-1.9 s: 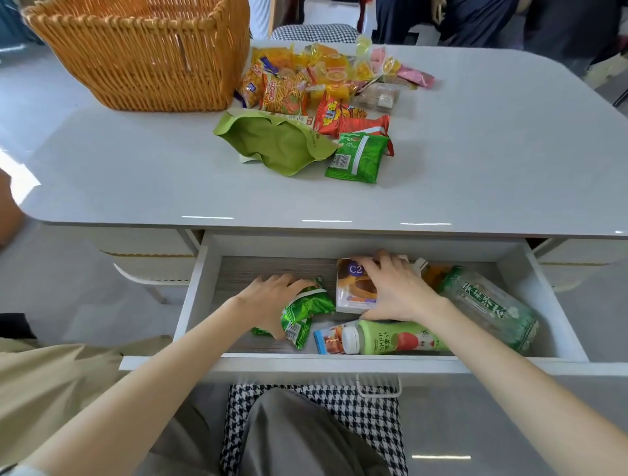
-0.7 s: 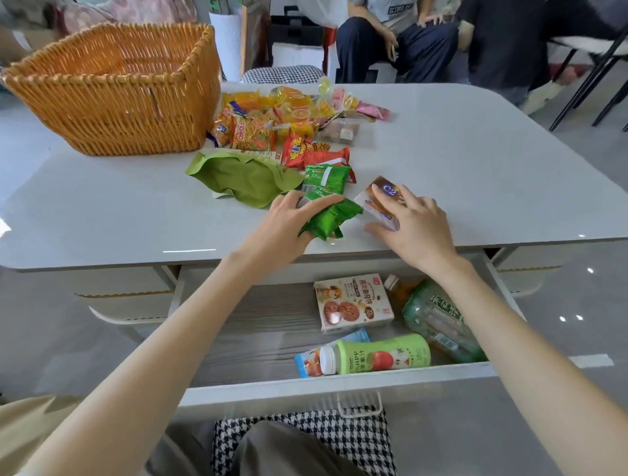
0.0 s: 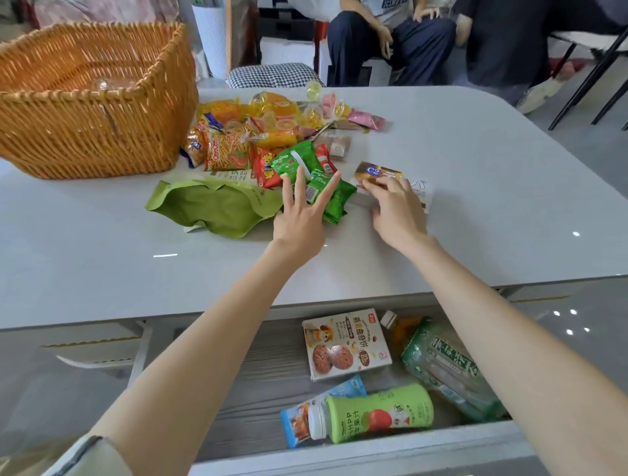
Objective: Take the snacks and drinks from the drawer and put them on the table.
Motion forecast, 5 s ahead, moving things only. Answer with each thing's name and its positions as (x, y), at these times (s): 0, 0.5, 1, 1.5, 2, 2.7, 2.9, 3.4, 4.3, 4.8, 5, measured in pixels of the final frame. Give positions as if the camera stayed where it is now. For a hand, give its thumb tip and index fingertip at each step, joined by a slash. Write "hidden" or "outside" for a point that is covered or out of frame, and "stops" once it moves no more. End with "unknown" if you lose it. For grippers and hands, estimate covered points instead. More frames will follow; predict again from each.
green snack packets: (332, 196) (330, 163) stops
white and brown biscuit box: (392, 188) (408, 164) stops
white cookie box with round cookie picture: (345, 343) (345, 343) (343, 346) (344, 336) (338, 352) (338, 261) (351, 231) (360, 192) stops
light green juice bottle: (373, 413) (373, 413) (373, 413) (381, 414) (286, 413) (224, 264) (246, 240) (270, 205) (268, 212) stops
blue snack packet: (320, 410) (320, 410) (320, 410) (325, 404) (260, 370) (177, 244) (182, 237) (198, 209) (208, 207) stops
green-labelled tea bottle with white cap: (446, 367) (446, 367) (446, 367) (446, 367) (446, 367) (446, 367) (446, 367) (446, 367) (436, 369) (363, 401) (271, 394)
left hand: (312, 216)/(336, 165) (300, 314)/(309, 284) (323, 392)/(303, 396) (356, 433)/(335, 379) (251, 430)/(255, 365) (198, 304)/(181, 246) (226, 265)/(222, 206) (256, 233)/(249, 175) (380, 365)/(396, 318) (317, 356)/(317, 331) (211, 321)/(197, 287)
right hand: (380, 205)/(365, 178) (368, 312)/(362, 302) (347, 384)/(340, 317) (350, 368)/(345, 300) (338, 381)/(325, 326) (332, 291)/(336, 252) (347, 251)/(344, 224) (360, 213)/(352, 185) (431, 403)/(424, 324) (359, 443)/(356, 330) (270, 434)/(284, 300)

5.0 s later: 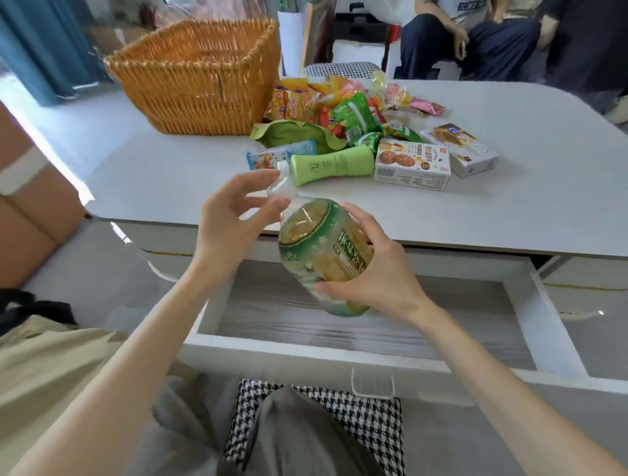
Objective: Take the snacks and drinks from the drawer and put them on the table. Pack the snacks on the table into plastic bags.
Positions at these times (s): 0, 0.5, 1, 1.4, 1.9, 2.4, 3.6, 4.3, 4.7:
green-labelled tea bottle with white cap: (322, 250) (200, 155) (191, 112) stops
white table drawer: (378, 316) (378, 316) (378, 316) (378, 316) (378, 316) (380, 302) (279, 200) stops
left hand: (287, 198)/(281, 175) (163, 138)/(163, 123) (173, 108)/(160, 87) (181, 141)/(170, 125) (254, 359)/(257, 278) (265, 318)/(251, 256) (226, 257)/(228, 208) unknown
right hand: (315, 290)/(336, 203) (192, 185)/(221, 122) (190, 138)/(213, 96) (221, 145)/(216, 129) (310, 297)/(300, 278) (339, 325)/(334, 275) (303, 244)/(299, 221) unknown

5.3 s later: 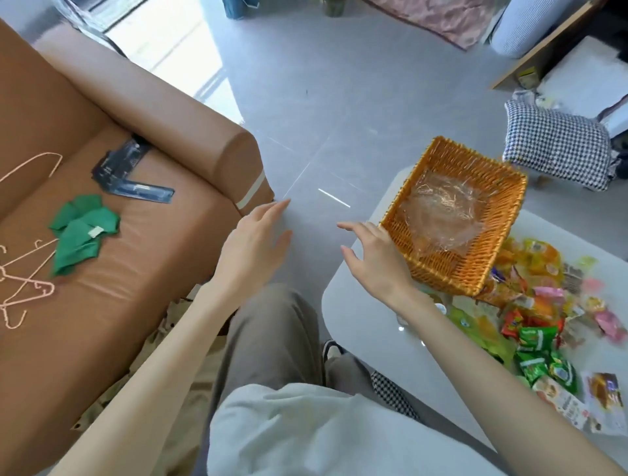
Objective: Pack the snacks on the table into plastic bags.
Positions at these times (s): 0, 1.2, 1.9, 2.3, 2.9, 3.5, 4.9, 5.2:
left hand: (287, 226)/(285, 191) (404, 6)/outside outside outside outside outside outside (566, 194)/(559, 203)
right hand: (344, 244)/(339, 222) (428, 62)/(438, 56) (589, 77)/(598, 85) (615, 126)/(619, 141) outside/(627, 211) (617, 253)/(611, 264) (591, 196)/(592, 204) (520, 176)/(517, 185)

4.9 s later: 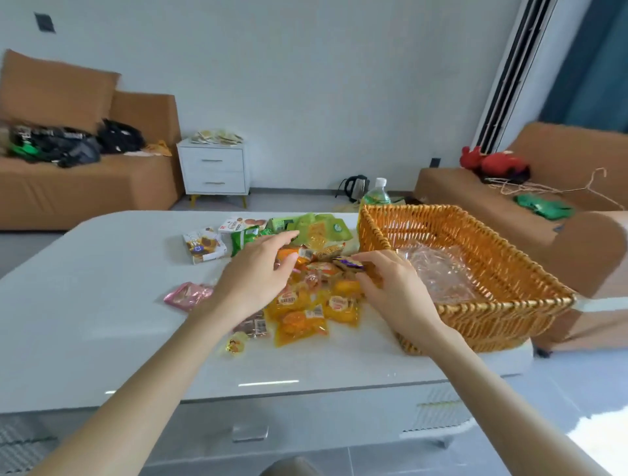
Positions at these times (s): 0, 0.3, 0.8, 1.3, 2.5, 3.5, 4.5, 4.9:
clear plastic bag: (437, 273) (437, 273) (438, 290) (439, 274) (426, 240) (226, 308) (131, 359) (147, 351)
left hand: (297, 251)/(301, 224) (395, 242)/(393, 224) (406, 252)/(393, 233) (413, 253)/(399, 231) (382, 223)/(370, 218) (139, 282)/(159, 287) (132, 341)/(118, 336) (133, 328)/(115, 325)
right hand: (360, 270)/(354, 254) (450, 269)/(438, 256) (417, 270)/(402, 248) (444, 226)/(444, 223) (490, 179)/(483, 181) (284, 283)/(281, 287) (198, 358)/(190, 361) (216, 349)/(185, 352)

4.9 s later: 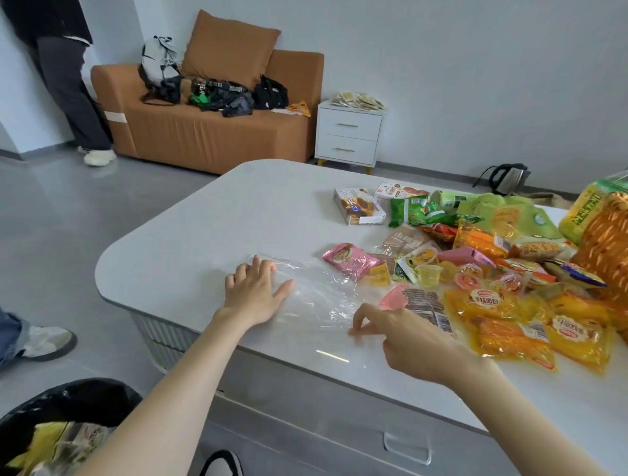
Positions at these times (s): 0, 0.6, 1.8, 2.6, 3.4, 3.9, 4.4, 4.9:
clear plastic bag: (306, 309) (289, 309) (288, 286) (273, 268) (310, 294) (316, 298) (317, 299) (296, 290)
pink jelly cup: (394, 298) (394, 298) (394, 298) (402, 306) (398, 315) (362, 292) hidden hidden
yellow-green jelly cup: hidden hidden hidden (417, 321) (425, 340) (380, 304) (312, 325) (312, 325)
left hand: (294, 280)/(275, 270) (309, 331)/(290, 284) (289, 274)/(307, 249) (323, 300)/(302, 264) (367, 300)/(366, 304) (368, 304)/(369, 309) (364, 329)/(366, 329) (337, 298)/(336, 301)
right hand: (393, 337)/(356, 328) (351, 316)/(351, 300) (340, 323)/(328, 324) (395, 311)/(402, 297) (393, 303)/(389, 307) (396, 302)/(386, 291) (446, 286)/(434, 268) (430, 270)/(424, 257)

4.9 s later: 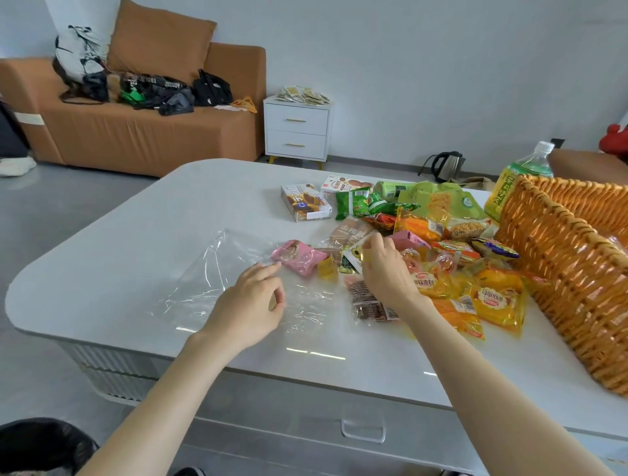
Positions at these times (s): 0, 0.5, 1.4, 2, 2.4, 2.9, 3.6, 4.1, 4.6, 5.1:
clear plastic bag: (245, 292) (235, 292) (248, 319) (257, 312) (246, 309) (255, 310) stops
pale green jelly cup: (365, 260) (344, 278) (296, 319) (276, 304) stops
yellow jelly cup: (327, 267) (329, 264) (291, 285) (231, 281) stops
pink and yellow jelly cups: (406, 262) (406, 262) (406, 262) (406, 262) (406, 262) (406, 262) (402, 267) (389, 262) (343, 214) (248, 257)
orange jelly cup: hidden hidden hidden hidden hidden hidden (459, 256) (430, 254) (433, 243) (307, 293)
left hand: (283, 296)/(282, 300) (266, 297)/(263, 299) (207, 268)/(189, 266) (224, 268)/(200, 250) (295, 299)/(298, 275) (340, 268)/(345, 247) (412, 283)/(408, 262) (395, 269)/(392, 253) (364, 217)/(350, 201) (265, 251)/(258, 246)
right hand: (372, 259)/(366, 246) (332, 270)/(324, 253) (287, 280)/(290, 275) (299, 287)/(292, 284) (367, 265)/(367, 246) (413, 239)/(414, 234) (433, 261)/(443, 254) (412, 259)/(424, 247) (399, 250)/(401, 238) (284, 307)/(291, 284)

